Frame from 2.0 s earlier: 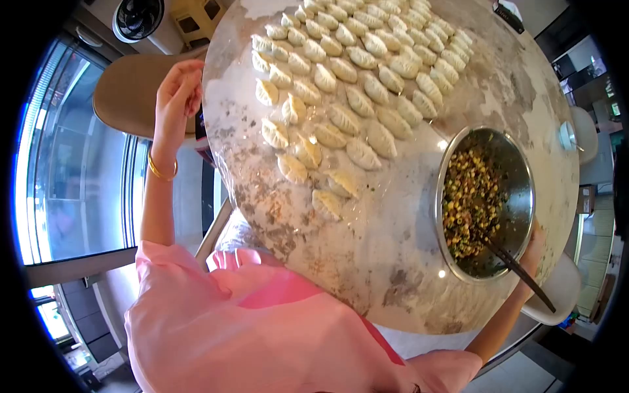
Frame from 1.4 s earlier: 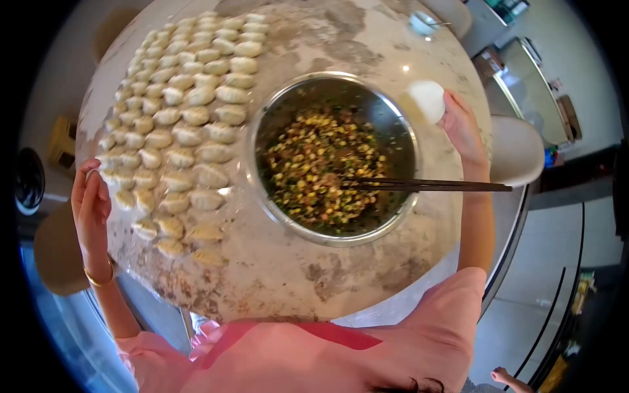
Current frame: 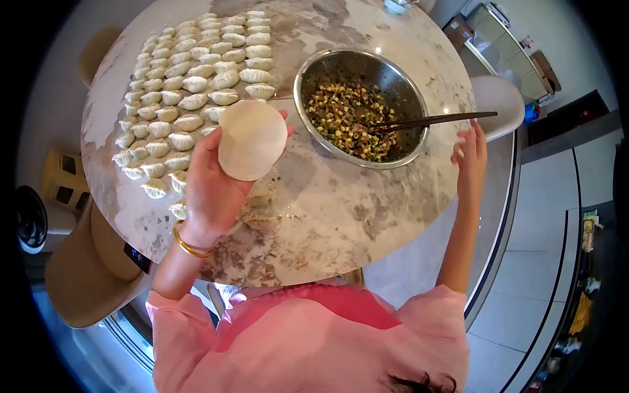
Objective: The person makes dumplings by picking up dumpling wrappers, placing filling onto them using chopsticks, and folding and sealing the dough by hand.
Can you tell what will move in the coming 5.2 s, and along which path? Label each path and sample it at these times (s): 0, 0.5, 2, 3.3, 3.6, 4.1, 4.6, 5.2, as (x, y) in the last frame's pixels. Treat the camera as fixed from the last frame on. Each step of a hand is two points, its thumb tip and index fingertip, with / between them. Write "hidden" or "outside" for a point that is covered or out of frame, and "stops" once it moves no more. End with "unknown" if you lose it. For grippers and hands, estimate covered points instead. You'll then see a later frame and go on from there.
round white dumpling wrapper: (252, 140) (256, 132) (266, 122) (265, 123) (265, 123) (267, 120) (261, 123) (277, 122)
pair of dark chopsticks: (434, 120) (454, 91) (455, 120) (416, 93) (425, 99) (412, 100) (410, 106) (437, 97)
left hand: (218, 124)/(260, 106) (236, 108)/(267, 106) (246, 88)/(279, 94) (245, 90)/(279, 96) (244, 90)/(279, 96) (248, 87)/(281, 95) (242, 90)/(281, 96) (245, 95)/(293, 88)
right hand: (471, 127)/(462, 123) (463, 62)/(454, 87) (469, 89)/(460, 113) (432, 72)/(419, 84) (456, 75)/(443, 88) (430, 75)/(415, 92) (442, 85)/(426, 97) (491, 89)/(480, 92)

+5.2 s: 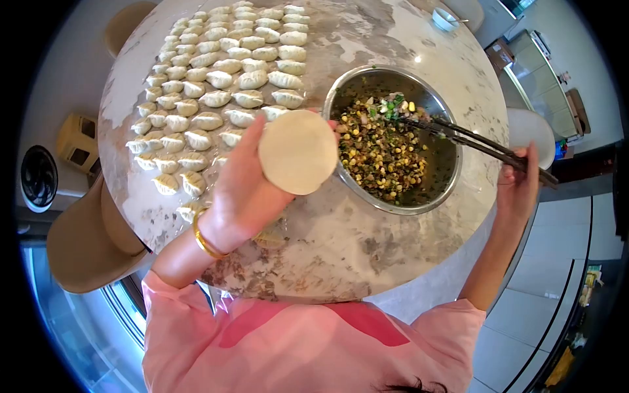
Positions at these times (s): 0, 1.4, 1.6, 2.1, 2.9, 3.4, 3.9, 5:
round white dumpling wrapper: (298, 152) (291, 174) (282, 167) (276, 172) (316, 176) (307, 181) (306, 182) (291, 175)
pair of dark chopsticks: (477, 143) (489, 163) (467, 181) (455, 181) (467, 170) (444, 175) (439, 176) (486, 165)
left hand: (265, 115)/(321, 114) (266, 153)/(306, 135) (257, 148)/(297, 130) (248, 151)/(286, 132) (279, 147)/(327, 136) (276, 154)/(320, 139) (267, 153)/(317, 135) (260, 145)/(306, 132)
right hand: (534, 147)/(522, 148) (549, 150)/(525, 158) (502, 168)/(489, 175) (484, 166)/(466, 177) (531, 159)/(513, 168) (535, 159)/(508, 170) (533, 161)/(508, 175) (521, 165)/(505, 166)

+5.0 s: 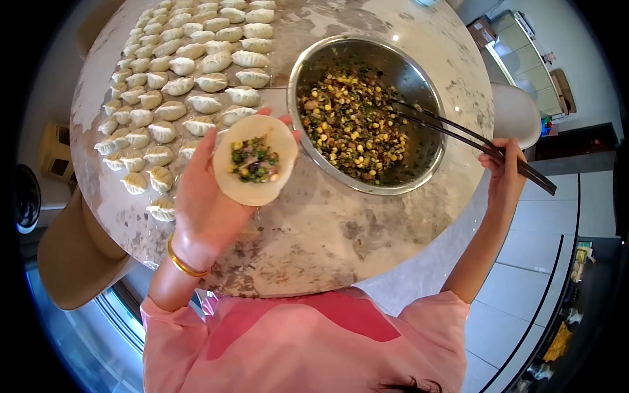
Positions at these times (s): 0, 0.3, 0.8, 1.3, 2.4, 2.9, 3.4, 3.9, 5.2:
round white dumpling wrapper: (255, 160) (246, 159) (241, 160) (232, 162) (241, 159) (271, 171) (265, 176) (263, 177) (267, 190)
pair of dark chopsticks: (474, 140) (467, 128) (442, 139) (458, 137) (444, 139) (400, 170) (415, 167) (392, 177) (406, 163)
left hand: (218, 130)/(269, 111) (212, 127)/(261, 110) (204, 130)/(252, 113) (197, 132)/(244, 114) (200, 129)/(252, 110) (227, 136)/(285, 118) (219, 140)/(276, 119) (220, 146)/(270, 120) (229, 156)/(283, 136)
right hand: (513, 140)/(495, 141) (493, 115)/(475, 121) (464, 134)/(448, 141) (513, 131)/(487, 136) (493, 136)/(475, 142) (530, 212)/(481, 192) (542, 182)/(497, 187) (503, 165)/(469, 175) (508, 134)/(483, 154)

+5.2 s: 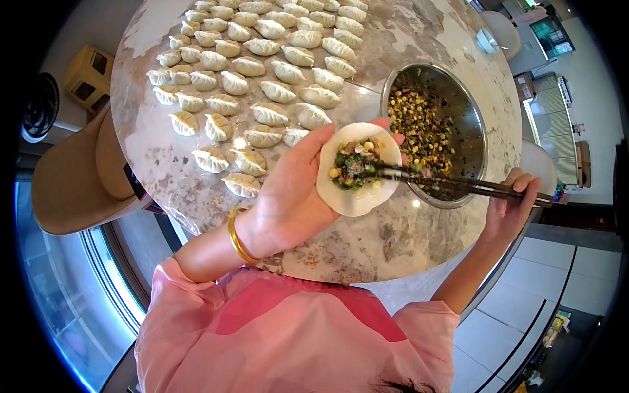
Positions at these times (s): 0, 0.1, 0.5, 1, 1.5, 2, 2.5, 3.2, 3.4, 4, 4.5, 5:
round white dumpling wrapper: (359, 169) (359, 169) (364, 169) (354, 155) (355, 159) (361, 170) (362, 176) (358, 175) (355, 172) (349, 164) (344, 157) hidden
pair of dark chopsticks: (457, 184) (450, 180) (447, 177) (512, 193) (504, 175) (461, 201) (456, 197) (461, 205) (489, 207) (494, 188) (414, 227) (420, 224)
left hand: (336, 126)/(385, 127) (337, 128)/(385, 125) (343, 129)/(387, 121) (330, 110)/(379, 112) (327, 114)/(377, 116) (329, 118)/(385, 127) (331, 124)/(390, 136) (328, 126)/(386, 136) (325, 125)/(384, 131) unknown
right hand: (538, 182)/(517, 192) (529, 178)/(510, 189) (526, 181)/(505, 186) (539, 194)/(524, 192) (535, 180)/(520, 179) (535, 243)/(510, 235) (528, 238)/(505, 230) (523, 235)/(503, 233) (534, 241)/(516, 236) (526, 202)/(509, 199) (500, 240)/(477, 244) (496, 231)/(475, 238)

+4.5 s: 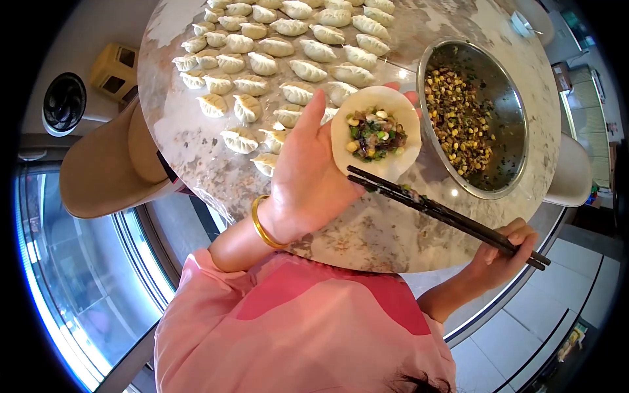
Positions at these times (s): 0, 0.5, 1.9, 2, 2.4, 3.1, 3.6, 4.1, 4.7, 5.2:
round white dumpling wrapper: (375, 136) hidden hidden hidden hidden (370, 143) (357, 133) (358, 140) (361, 148) (359, 163)
pair of dark chopsticks: (450, 217) (457, 214) (458, 219) (460, 219) (461, 220) (447, 209) (431, 224) (445, 229) (515, 195) (513, 200)
right hand: (537, 240)/(514, 242) (534, 230)/(513, 235) (544, 251)/(519, 249) (545, 254)/(520, 250) (543, 259)/(518, 254) (539, 265)/(510, 258) (519, 294)/(494, 277) (533, 278)/(507, 269) (537, 193)/(522, 193) (430, 247)/(444, 245)

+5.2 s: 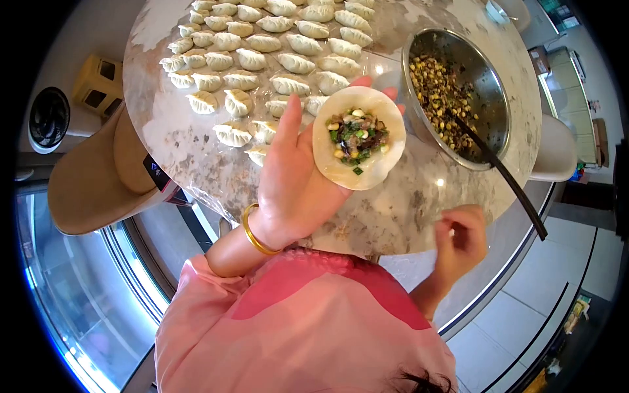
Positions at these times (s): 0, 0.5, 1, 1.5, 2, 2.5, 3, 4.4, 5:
round white dumpling wrapper: (359, 138) (342, 156) (332, 149) (324, 161) (341, 173) (356, 168) (356, 171) (379, 169) (374, 167)
left hand: (294, 93)/(367, 84) (276, 112)/(360, 103) (353, 164)/(354, 118) (335, 167)/(343, 145) (332, 166)/(344, 150) (348, 162)/(355, 143) (354, 156)/(362, 147) (356, 154)/(360, 148) (369, 159)/(374, 150)
right hand: (432, 218)/(446, 214) (345, 213)/(345, 201) (356, 154)/(374, 152) (348, 162)/(364, 164) (351, 177)/(361, 154) (366, 169)/(374, 156) (367, 169)/(375, 160) (401, 167)/(403, 160) (390, 172)/(398, 161)

